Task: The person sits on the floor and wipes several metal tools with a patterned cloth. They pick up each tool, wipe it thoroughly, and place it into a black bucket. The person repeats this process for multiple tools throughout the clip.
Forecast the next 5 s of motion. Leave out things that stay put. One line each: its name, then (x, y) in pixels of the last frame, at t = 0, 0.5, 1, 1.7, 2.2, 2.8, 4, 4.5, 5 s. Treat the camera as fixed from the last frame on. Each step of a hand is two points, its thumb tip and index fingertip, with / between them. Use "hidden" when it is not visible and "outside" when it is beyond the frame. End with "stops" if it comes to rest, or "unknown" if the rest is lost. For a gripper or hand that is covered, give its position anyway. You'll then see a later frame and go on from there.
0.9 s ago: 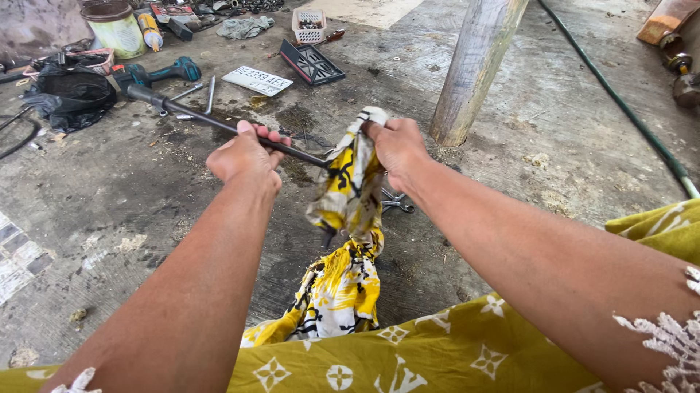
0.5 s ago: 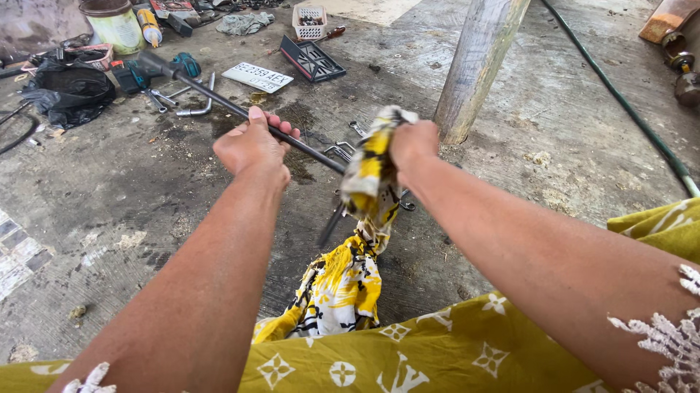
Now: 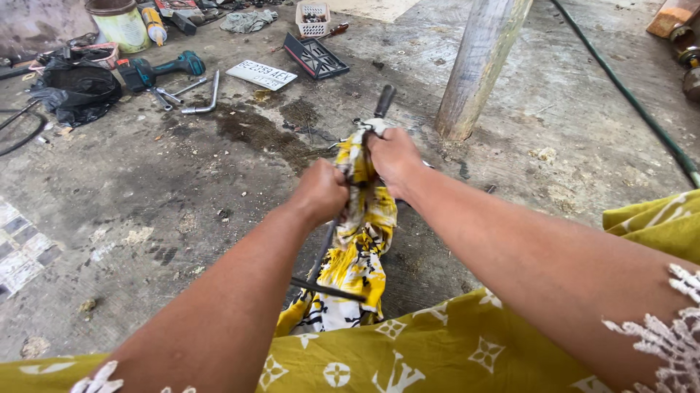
black T-handle socket wrench: (346, 194) (348, 201) (282, 169) (213, 117) outside hidden hidden hidden hidden
yellow and white patterned cloth: (357, 238) (360, 243) (365, 268) (257, 135) (257, 135) (257, 135) hidden hidden hidden
left hand: (352, 186)/(353, 196) (354, 202)/(346, 220) (282, 152)/(290, 163) (202, 99)/(215, 107) outside unknown
right hand: (367, 131)/(361, 142) (416, 116)/(404, 135) (418, 237)/(414, 226) (323, 114)/(316, 148) outside unknown

